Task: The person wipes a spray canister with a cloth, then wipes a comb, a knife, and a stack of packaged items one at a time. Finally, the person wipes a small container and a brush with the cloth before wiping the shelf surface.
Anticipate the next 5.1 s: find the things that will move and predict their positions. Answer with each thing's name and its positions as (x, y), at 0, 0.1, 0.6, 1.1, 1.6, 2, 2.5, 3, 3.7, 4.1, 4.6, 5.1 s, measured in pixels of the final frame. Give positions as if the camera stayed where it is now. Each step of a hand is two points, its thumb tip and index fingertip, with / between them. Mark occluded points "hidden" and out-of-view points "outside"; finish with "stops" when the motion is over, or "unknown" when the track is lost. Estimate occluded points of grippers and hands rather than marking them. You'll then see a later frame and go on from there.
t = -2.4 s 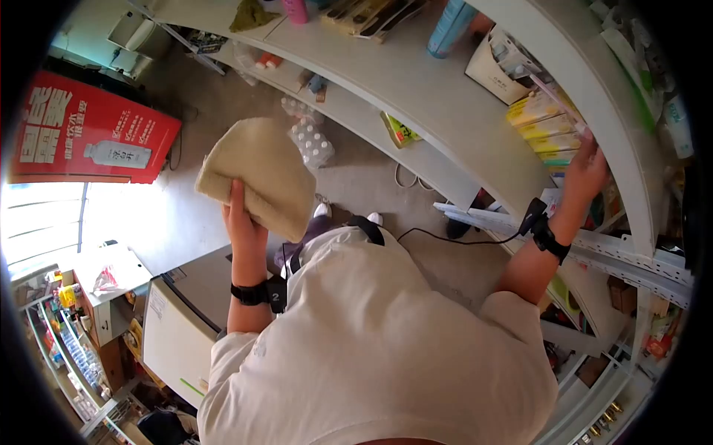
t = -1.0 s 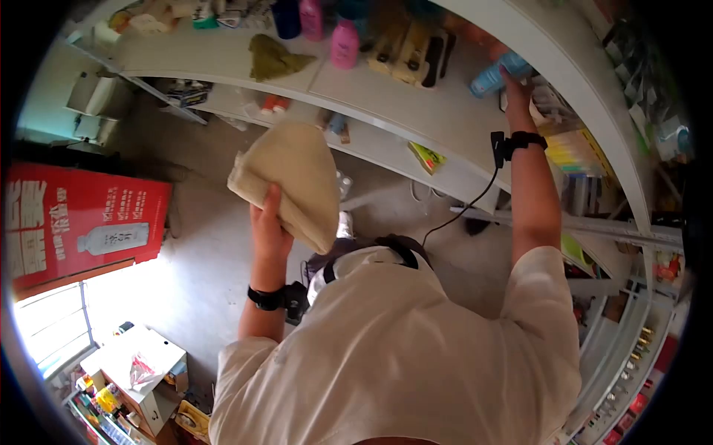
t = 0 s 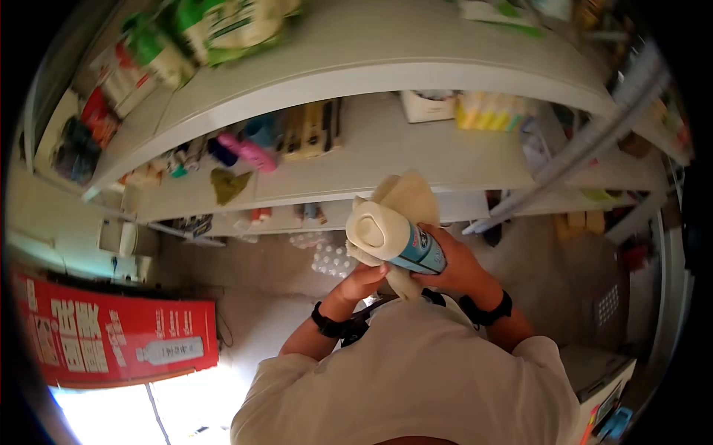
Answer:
cream folded cloth: (401, 211) (421, 213) (480, 280) (402, 289) (355, 286) (339, 290) (342, 297) (349, 297) (346, 301) (343, 298) (377, 298) (355, 322)
blue spray canister with white cap: (401, 239) (429, 238) (493, 255) (414, 266) (365, 264) (351, 268) (354, 275) (359, 277) (351, 277) (359, 272) (411, 275) (399, 296)
left hand: (383, 264)/(391, 230) (401, 273)/(416, 232) (498, 292)/(478, 249) (416, 292)/(390, 258) (365, 293)/(349, 259) (357, 295)/(339, 260) (363, 303)/(346, 271) (370, 305)/(353, 274) (367, 308)/(344, 270) (336, 303)/(343, 258) (353, 293)/(365, 257) (323, 335)/(331, 286)
right hand: (418, 280)/(422, 228) (438, 281)/(445, 230) (500, 299)/(508, 245) (583, 337)/(592, 307) unknown

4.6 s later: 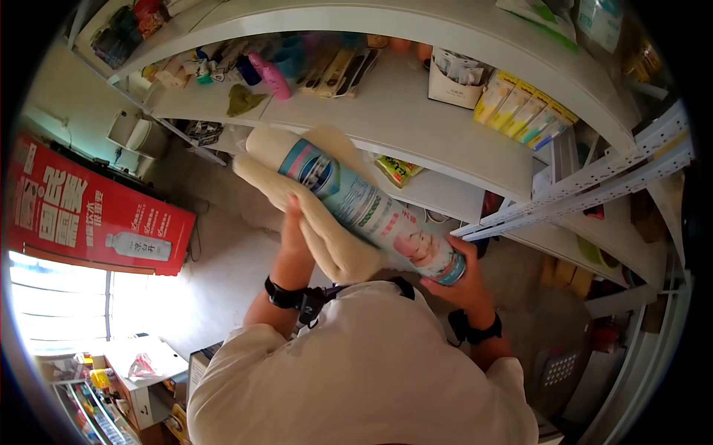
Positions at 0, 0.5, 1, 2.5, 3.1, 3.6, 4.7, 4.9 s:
cream folded cloth: (314, 217) (285, 232) (268, 183) (282, 162) (319, 148) (272, 189) (195, 164) (186, 166)
blue spray canister with white cap: (351, 201) (334, 221) (305, 167) (276, 120) (382, 106) (395, 69) stops
left hand: (290, 197)/(320, 177) (248, 226)/(280, 194) (245, 159)/(279, 147) (268, 150)/(297, 146) (324, 138)/(325, 132) (268, 177)/(269, 176) (194, 156)/(202, 154) (185, 158)/(193, 155)
right hand: (425, 281)/(447, 238) (414, 278)/(430, 236) (386, 244)/(403, 203) (306, 199)/(309, 157) (376, 145)/(387, 137) (385, 88)/(398, 74) (353, 84)/(373, 83) (354, 84)/(373, 81)

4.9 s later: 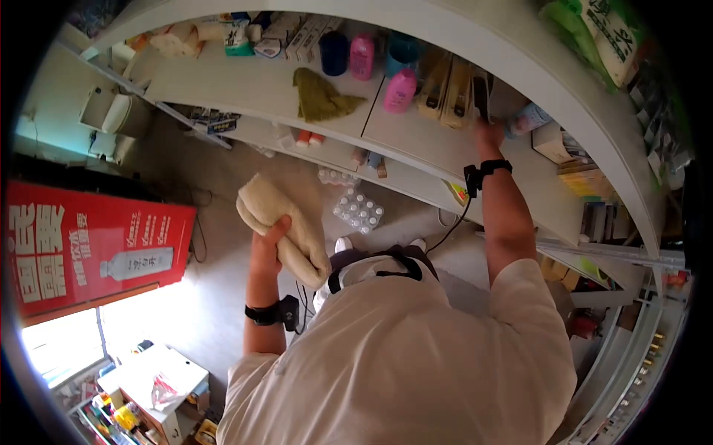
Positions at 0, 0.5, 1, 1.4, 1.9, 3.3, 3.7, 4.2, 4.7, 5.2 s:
cream folded cloth: (283, 228) (356, 181) (385, 173) (429, 218) (521, 272) (460, 236) (463, 243) (468, 251) (345, 260) (287, 262)
black comb in white card package: (481, 98) (477, 130) (416, 186) (468, 224) (545, 266) (532, 254) (491, 216) (500, 216) (504, 175) (509, 179)
left hand: (286, 218)/(285, 203) (345, 163)/(361, 159) (362, 150)/(397, 145) (427, 209)/(429, 183) (530, 272)/(525, 245) (458, 211)/(466, 202) (472, 219)/(469, 206) (470, 222)/(467, 209) (325, 246)/(331, 232) (269, 254)/(277, 240)
right hand: (475, 115)/(491, 116) (482, 188)/(489, 178) (455, 261)/(451, 237) (490, 271)/(497, 246) (545, 300)/(557, 282) (545, 288)/(556, 285) (494, 297)/(492, 290) (520, 274)/(520, 266) (533, 184)/(533, 180) (480, 118)/(490, 117)

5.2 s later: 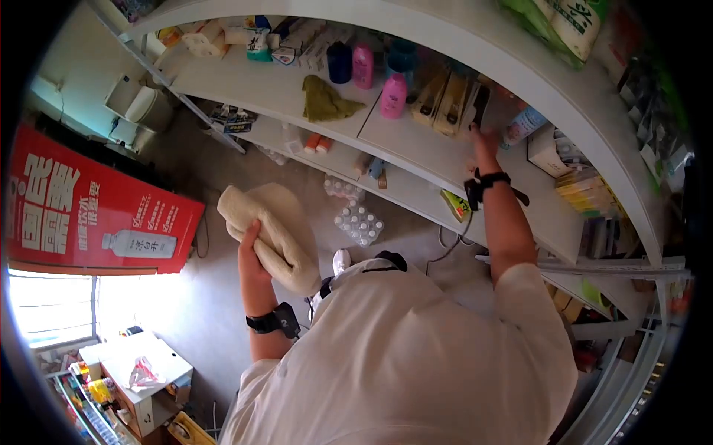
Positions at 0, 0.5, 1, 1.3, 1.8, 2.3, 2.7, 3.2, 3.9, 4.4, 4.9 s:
cream folded cloth: (271, 234) (253, 208) (310, 183) (382, 196) (376, 142) (442, 188) (492, 232) (500, 254) (414, 228) (328, 196) (346, 188)
black comb in white card package: (478, 108) (480, 112) (466, 155) (395, 205) (407, 182) (460, 178) (511, 222) (515, 249) (436, 217) (480, 196) (491, 179)
left hand: (255, 221)/(266, 212) (241, 195)/(254, 189) (303, 166)/(317, 166) (378, 175)/(393, 183) (365, 121)/(385, 125) (429, 149)/(457, 158) (501, 208)/(503, 205) (502, 246)/(499, 239) (423, 217)/(421, 205) (327, 181)/(333, 176) (340, 173)/(342, 170)
right hand: (473, 126)/(484, 127) (482, 132)/(490, 137) (478, 194)/(481, 193) (402, 245)/(411, 229) (427, 248)/(433, 215) (469, 264)/(475, 235) (501, 292)/(506, 269) (514, 308)/(527, 285) (442, 262)/(459, 224) (482, 221)/(494, 202) (504, 197)/(506, 175)

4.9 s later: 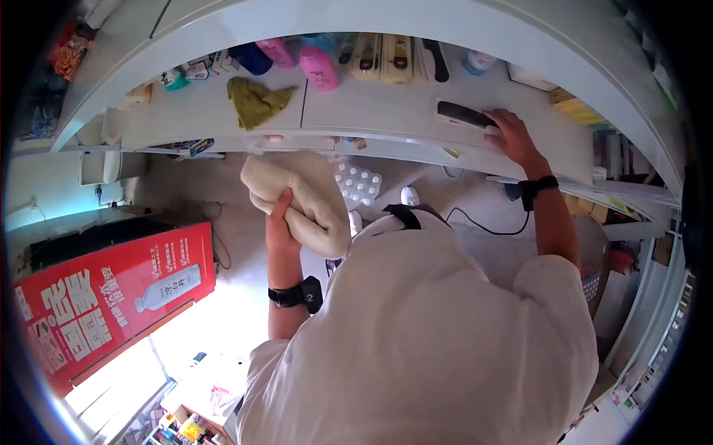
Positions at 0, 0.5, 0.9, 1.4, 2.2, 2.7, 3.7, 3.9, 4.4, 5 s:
cream folded cloth: (301, 200) (302, 203) (279, 223) (351, 192) (438, 224) (448, 244) (358, 227) (349, 228) (274, 186) (297, 203)
black comb in white card package: (436, 60) (436, 60) (450, 55) (315, 146) (449, 223) (487, 262) (363, 199) (357, 177) (469, 124) (491, 119)
left hand: (286, 190)/(291, 180) (288, 197)/(291, 183) (265, 217)/(271, 203) (328, 185)/(357, 166) (417, 225)/(432, 188) (439, 240)/(436, 215) (366, 234)/(358, 195) (356, 225)/(344, 189) (273, 179)/(273, 165) (300, 199)/(292, 182)
right hand: (491, 138)/(486, 111) (434, 69)/(450, 56) (452, 67)/(464, 59) (382, 224)/(361, 201) (488, 284)/(484, 271) (510, 289)/(508, 264) (429, 260)/(414, 236) (384, 243)/(375, 223) (499, 151)/(488, 127) (427, 69)/(438, 49)

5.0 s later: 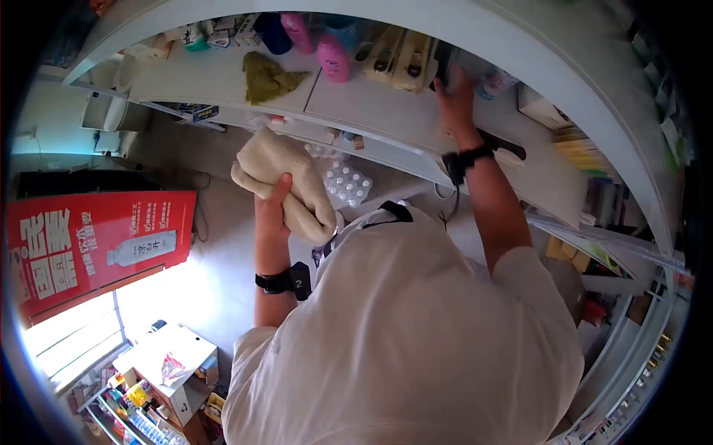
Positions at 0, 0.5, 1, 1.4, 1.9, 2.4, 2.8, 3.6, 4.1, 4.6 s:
cream folded cloth: (284, 181) (249, 202) (333, 185) (337, 184) (402, 271) (432, 258) (448, 275) (299, 195) (319, 198) (320, 192)
black comb in white card package: (441, 66) (457, 62) (316, 138) (329, 163) (423, 264) (466, 287) (485, 226) (352, 209) (366, 207) (471, 136)
left hand: (288, 177)/(284, 160) (246, 197)/(249, 182) (318, 169)/(347, 168) (309, 172)/(348, 161) (393, 274)/(412, 230) (436, 258)/(440, 232) (460, 282)/(468, 242) (302, 195)/(306, 169) (327, 189)/(325, 165) (318, 184)/(315, 168)
right hand: (439, 83)/(454, 67) (456, 81)/(464, 83) (359, 224)/(342, 186) (372, 259)/(356, 226) (451, 316)/(453, 288) (471, 329)/(474, 306) (477, 297)/(485, 281) (385, 252)/(384, 218) (371, 232)/(380, 188) (488, 156)/(485, 120)

